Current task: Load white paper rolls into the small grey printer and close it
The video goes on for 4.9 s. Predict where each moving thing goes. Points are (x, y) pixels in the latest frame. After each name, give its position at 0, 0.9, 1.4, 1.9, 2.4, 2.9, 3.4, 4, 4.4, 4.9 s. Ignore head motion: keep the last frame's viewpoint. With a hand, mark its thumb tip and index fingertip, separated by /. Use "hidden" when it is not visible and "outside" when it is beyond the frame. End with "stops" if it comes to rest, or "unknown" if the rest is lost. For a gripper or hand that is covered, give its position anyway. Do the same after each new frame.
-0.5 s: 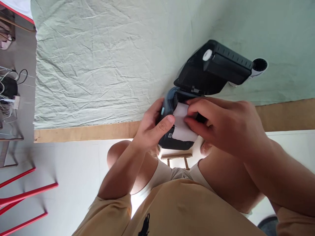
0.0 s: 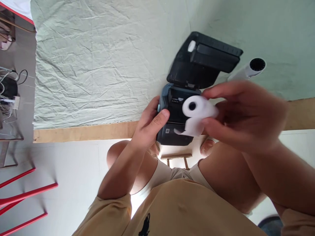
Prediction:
white paper roll with narrow core: (198, 111) (226, 98) (226, 95) (226, 91) (219, 93) stops
white paper roll with wide black core: (248, 71) (248, 71) (248, 71) (248, 71) (248, 71) (243, 78) (221, 90) (182, 112) (183, 114) (179, 133)
right hand: (199, 117)/(201, 104) (227, 98)/(209, 97) unknown

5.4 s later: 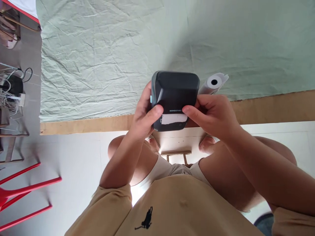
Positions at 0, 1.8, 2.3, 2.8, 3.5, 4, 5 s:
white paper roll with narrow core: (211, 86) (211, 86) (211, 86) (211, 86) (211, 86) (210, 87) (176, 98)
white paper roll with wide black core: (174, 119) (177, 100) (192, 99) (282, 57) (248, 66) stops
left hand: (157, 102)/(166, 85) (162, 98)/(172, 99) (159, 94)/(165, 104) (158, 94)/(170, 98) (160, 94)/(168, 98) (160, 94)/(169, 97) (164, 97)/(171, 99)
right hand: (175, 110)/(201, 118) (188, 97)/(185, 101) (202, 97)/(193, 82) (234, 60)/(247, 58) (199, 98)/(203, 74) (206, 97)/(200, 81) (184, 97)/(183, 109)

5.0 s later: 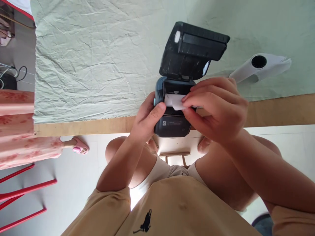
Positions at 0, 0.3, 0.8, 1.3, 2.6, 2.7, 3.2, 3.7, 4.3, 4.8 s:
white paper roll with narrow core: (177, 101) (175, 103) (176, 107) (177, 121) (171, 121) (170, 121) (175, 118) (179, 104) (213, 78) (214, 77)
left hand: (164, 99)/(171, 101) (167, 107)/(169, 90) (177, 122)/(161, 80) (169, 122)/(161, 81) (144, 83)/(161, 103) (145, 83)/(159, 106) (149, 89)/(168, 102) (165, 96)/(170, 104) (157, 92)/(168, 98) (158, 91)/(168, 99)
right hand: (185, 100)/(183, 112) (174, 119)/(176, 123) (207, 100)/(211, 59) unknown

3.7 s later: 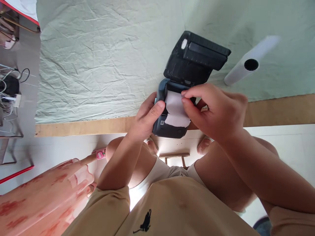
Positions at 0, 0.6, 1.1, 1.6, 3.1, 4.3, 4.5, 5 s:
white paper roll with narrow core: (176, 105) (207, 80) (209, 79) (203, 83) stops
white paper roll with wide black core: (242, 71) (242, 71) (242, 71) (242, 71) (249, 65) (172, 109) (172, 108) (170, 123)
left hand: (162, 97)/(168, 105) (155, 93)/(166, 99) (156, 92)/(165, 99) (154, 95)/(166, 97) (152, 95)/(165, 99) (169, 122)/(163, 82) (170, 119)/(164, 84) (163, 106)/(168, 95)
right hand: (188, 96)/(186, 103) (203, 90)/(191, 81) (195, 89)/(202, 75) (218, 81)/(245, 54) (221, 79)/(247, 49) (196, 101)/(199, 91) (206, 103)/(211, 97) (175, 113)/(200, 119)

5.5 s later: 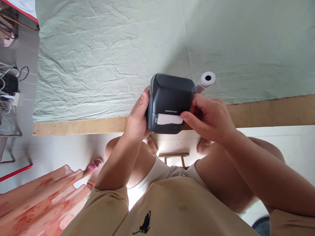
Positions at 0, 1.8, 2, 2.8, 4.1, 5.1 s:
white paper roll with narrow core: (205, 82) (205, 82) (205, 82) (204, 83) (175, 99) (174, 120)
white paper roll with wide black core: (170, 119) (282, 57) (261, 70) (244, 69) stops
left hand: (139, 82)/(166, 91) (161, 94)/(169, 99) (161, 93)/(169, 99) (160, 94)/(170, 98) (162, 100)/(170, 99) (173, 124)/(159, 79)
right hand: (178, 114)/(195, 116) (258, 50)/(257, 64) (223, 77)/(238, 77) (202, 91)/(196, 75) (184, 97)/(183, 106) (209, 95)/(202, 86)

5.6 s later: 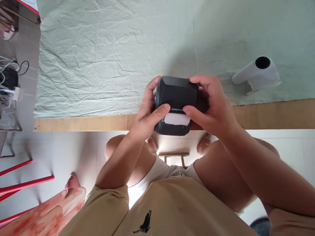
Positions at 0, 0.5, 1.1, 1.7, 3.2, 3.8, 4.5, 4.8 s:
white paper roll with narrow core: (177, 119) (174, 121) (172, 121) (180, 104) (211, 91) stops
white paper roll with wide black core: (253, 70) (253, 70) (253, 70) (253, 70) (253, 70) (241, 72) (239, 76) (243, 77)
left hand: (166, 105)/(161, 80) (154, 90)/(170, 87) (145, 82)/(152, 109) (165, 96)/(174, 98) (165, 93)/(172, 98) stops
right hand: (182, 109)/(184, 85) (182, 111)/(185, 82) (180, 119)/(182, 78) (211, 95)/(221, 99) (220, 90)/(223, 75) (226, 87)/(236, 62) (227, 88)/(232, 59) (226, 89)/(239, 55)

